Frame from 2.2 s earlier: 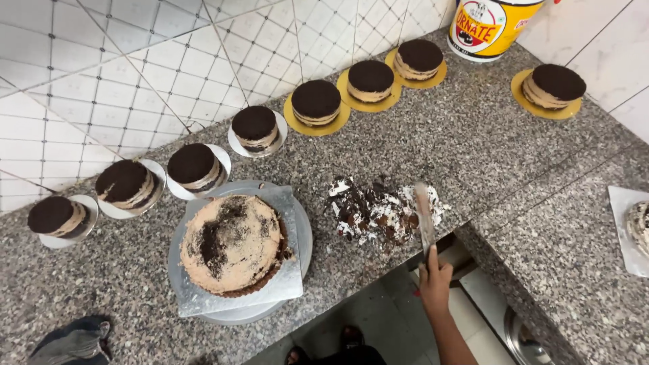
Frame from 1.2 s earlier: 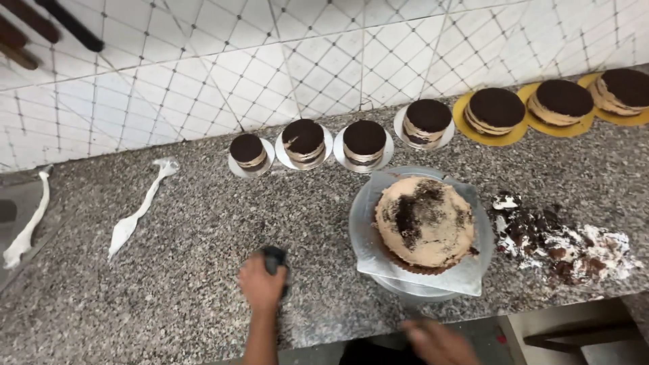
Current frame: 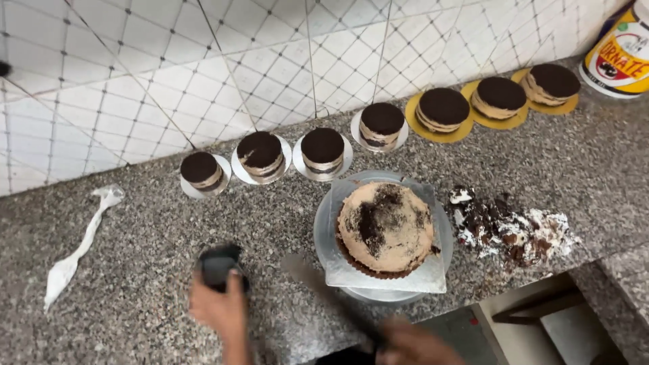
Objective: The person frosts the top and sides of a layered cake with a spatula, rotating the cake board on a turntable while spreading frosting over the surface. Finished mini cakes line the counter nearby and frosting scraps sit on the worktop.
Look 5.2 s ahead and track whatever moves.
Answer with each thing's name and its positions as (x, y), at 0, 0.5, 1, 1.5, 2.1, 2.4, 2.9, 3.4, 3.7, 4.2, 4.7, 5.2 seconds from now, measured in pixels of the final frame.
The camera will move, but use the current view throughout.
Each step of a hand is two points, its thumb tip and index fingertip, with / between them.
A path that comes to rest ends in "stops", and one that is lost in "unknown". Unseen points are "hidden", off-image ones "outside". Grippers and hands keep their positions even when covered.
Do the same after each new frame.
long metal spatula with black handle: (345, 306) (389, 179) (315, 188) (333, 215) (378, 246) (492, 243) (537, 282) (504, 327) (542, 336) (353, 174) (308, 193) (325, 219)
dark striped cloth: (220, 268) (205, 277) stops
large frosted cake on square board: (385, 228) (375, 233) (369, 234) (365, 226) (372, 222) (380, 227) (369, 225) (373, 223) (368, 219) (372, 219) (363, 228) (368, 214)
round grey cake turntable: (383, 238) (371, 234) (366, 234) (370, 235) (373, 235) (376, 235) (365, 233) (369, 231) (365, 228) (373, 222) (366, 228) (371, 225)
left hand: (237, 275)/(199, 276) (349, 287)/(356, 282) (352, 292)/(348, 282) (346, 290)/(344, 283) (343, 286)/(342, 280) (341, 287)/(341, 280) (335, 285)/(331, 293) (335, 283)/(334, 282) (334, 287)/(333, 286) (354, 283)/(351, 272) (343, 282)/(344, 275) (343, 277)/(342, 268)
right hand: (401, 336)/(388, 327) (367, 233)/(327, 232) (325, 238)/(324, 236) (349, 269)/(345, 262) (382, 283)/(384, 276) (477, 285)/(455, 274) (526, 301)/(537, 270) (505, 356)/(507, 327) (542, 350)/(545, 328) (361, 212)/(319, 210) (318, 229)/(320, 222) (340, 271)/(338, 258)

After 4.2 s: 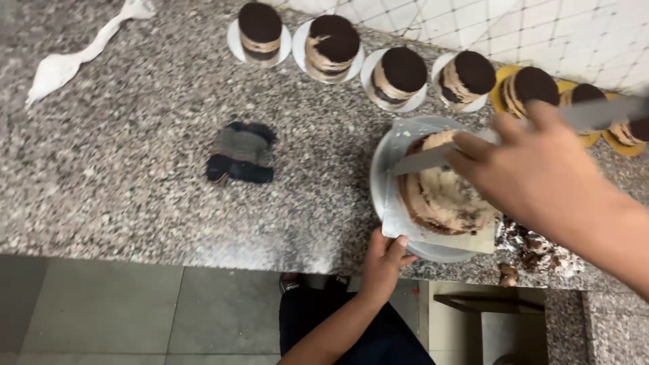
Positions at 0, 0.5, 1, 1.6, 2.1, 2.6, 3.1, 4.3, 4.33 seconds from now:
long metal spatula with black handle: (527, 130) (465, 124) (467, 162) (522, 215) (590, 279) (476, 309) (522, 344) (492, 163) (488, 154)
large frosted cake on square board: (446, 188) (434, 192) (445, 182) (453, 185) (449, 192) (436, 186) (446, 189) (457, 186) (455, 187)
left hand: (403, 237)/(398, 227) (395, 231)/(395, 226) (395, 227)/(394, 218) (392, 224)/(392, 216) (376, 219)/(377, 214) (391, 237)/(389, 235) (390, 240)/(387, 237) (416, 256)/(409, 246) (416, 255)/(408, 245)
right hand: (503, 174)/(451, 150) (448, 168)/(454, 162) (450, 220)/(453, 207) (492, 250)/(502, 245) (614, 318)/(590, 284) (461, 325)/(483, 310) (516, 352)/(522, 335) (533, 192)/(490, 157) (510, 173)/(471, 146)

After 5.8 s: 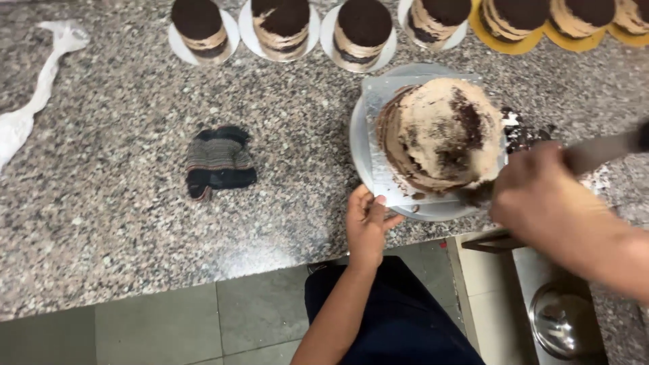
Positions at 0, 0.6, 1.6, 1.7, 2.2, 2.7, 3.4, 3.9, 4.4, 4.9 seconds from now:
long metal spatula with black handle: (578, 160) (534, 246) (504, 118) (522, 49) (433, 31) (450, 82) (486, 129) (533, 148) (603, 192) (522, 235)
large frosted cake on square board: (443, 135) (425, 142) (445, 125) (436, 128) (428, 137) (432, 124) (436, 121) (440, 125) (435, 134) (407, 143)
round grey cake turntable: (428, 142) (421, 147) (431, 132) (428, 132) (418, 139) (424, 136) (425, 134) (426, 133) (425, 139) (409, 146)
left hand: (381, 197)/(378, 183) (369, 199)/(365, 189) (397, 200)/(395, 188) (396, 197)/(396, 186) (389, 192)/(390, 183) (384, 187)/(387, 180) (363, 158)/(365, 151) (360, 153)/(363, 154) (346, 155)/(347, 152) (369, 210)/(374, 207)
right hand: (541, 197)/(544, 185) (515, 254)/(545, 231) (575, 152)/(516, 111) (493, 111)/(461, 87) (424, 107)/(424, 87) (447, 148)/(442, 136) (462, 174)/(475, 166) (499, 186)/(507, 170) (635, 220)/(615, 192) (504, 254)/(528, 237)

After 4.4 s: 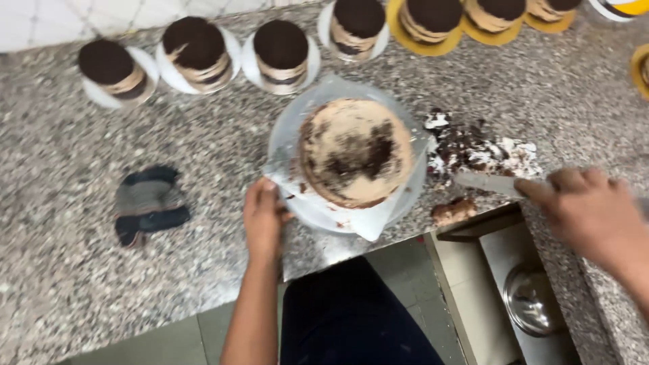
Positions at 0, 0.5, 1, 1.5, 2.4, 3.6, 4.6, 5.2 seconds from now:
long metal spatula with black handle: (512, 187) (470, 229) (483, 247) (489, 271) (290, 93) (463, 172) (421, 259) (426, 165)
large frosted cake on square board: (356, 152) (336, 162) (335, 159) (343, 154) (328, 159) (348, 156) (334, 161) (352, 146)
round grey cake turntable: (348, 158) (338, 165) (336, 162) (338, 158) (323, 162) (340, 165) (338, 164) (345, 156)
left hand: (271, 187)/(275, 182) (303, 237)/(313, 230) (299, 240)/(306, 230) (320, 243)/(315, 232) (296, 216)/(297, 203) (280, 202)/(284, 190) (295, 221)/(299, 218) (311, 221)/(310, 210)
right hand: (542, 210)/(523, 185) (457, 250)/(475, 230) (490, 239)/(476, 239) (494, 268)/(483, 272) (304, 158)/(303, 151) (444, 210)/(434, 193) (419, 279)/(428, 258) (468, 187)/(434, 161)

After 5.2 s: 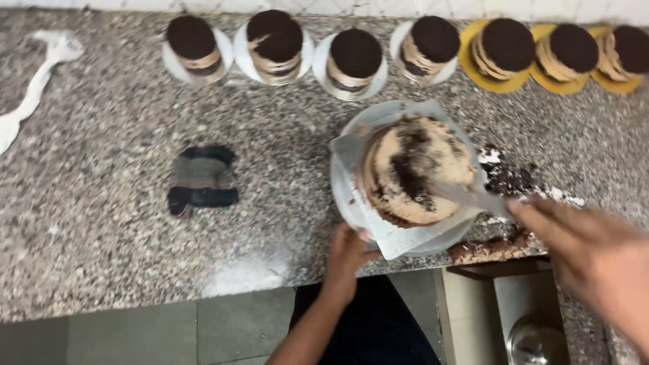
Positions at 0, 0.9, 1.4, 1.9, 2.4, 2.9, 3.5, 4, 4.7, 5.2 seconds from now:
long metal spatula with black handle: (502, 206) (418, 148) (456, 186) (550, 220) (530, 273) (482, 301) (497, 295) (572, 334) (494, 251) (499, 253)
large frosted cake on square board: (418, 170) (399, 167) (406, 169) (416, 176) (405, 179) (384, 182) (380, 182) (389, 185) (398, 185) (388, 186)
round grey cake turntable: (408, 178) (396, 179) (400, 181) (405, 183) (403, 183) (388, 189) (384, 189) (391, 191) (398, 190) (387, 191)
left hand: (363, 233)/(360, 223) (357, 225)/(355, 211) (352, 222)/(352, 207) (349, 221)/(352, 208) (340, 224)/(339, 212) (336, 226)/(336, 217) (330, 226)/(331, 217) (333, 231)/(335, 223) (333, 236)/(342, 238) (361, 280)/(366, 280)
right hand: (543, 236)/(514, 203) (417, 202)/(411, 198) (439, 230)/(442, 223) (525, 252)/(515, 238) (522, 297)/(533, 271) (476, 322)/(488, 304) (511, 285)/(498, 290) (564, 335)/(546, 320) (501, 260)/(500, 263) (509, 265)/(505, 272)

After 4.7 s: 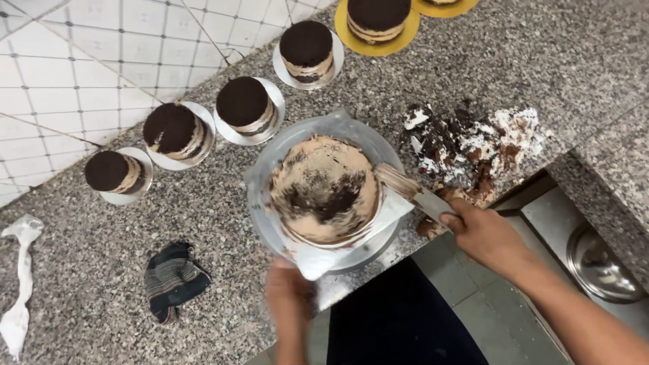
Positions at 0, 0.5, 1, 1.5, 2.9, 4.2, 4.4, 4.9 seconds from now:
long metal spatula with black handle: (436, 207) (439, 209) (438, 213) (440, 216) (446, 223) (469, 250) (488, 255) (450, 228)
large frosted cake on square board: (324, 191) (327, 188) (327, 189) (328, 191) (333, 198) (333, 176) stops
round grey cake turntable: (327, 195) (328, 194) (329, 194) (328, 198) (335, 203) (338, 183) stops
left hand: (285, 273)/(295, 269) (343, 288)/(349, 285) (342, 284)/(346, 280) (305, 270)/(323, 272) (350, 293)/(354, 286) (308, 246)/(310, 239) (309, 244)/(310, 230) (281, 221)/(285, 224)
right hand: (444, 215)/(450, 214) (449, 219)/(456, 223) (451, 224)/(457, 224) (453, 227)/(456, 217) (461, 235)/(469, 231) (474, 276)/(477, 254) (487, 288)/(495, 264) (461, 255)/(463, 223)

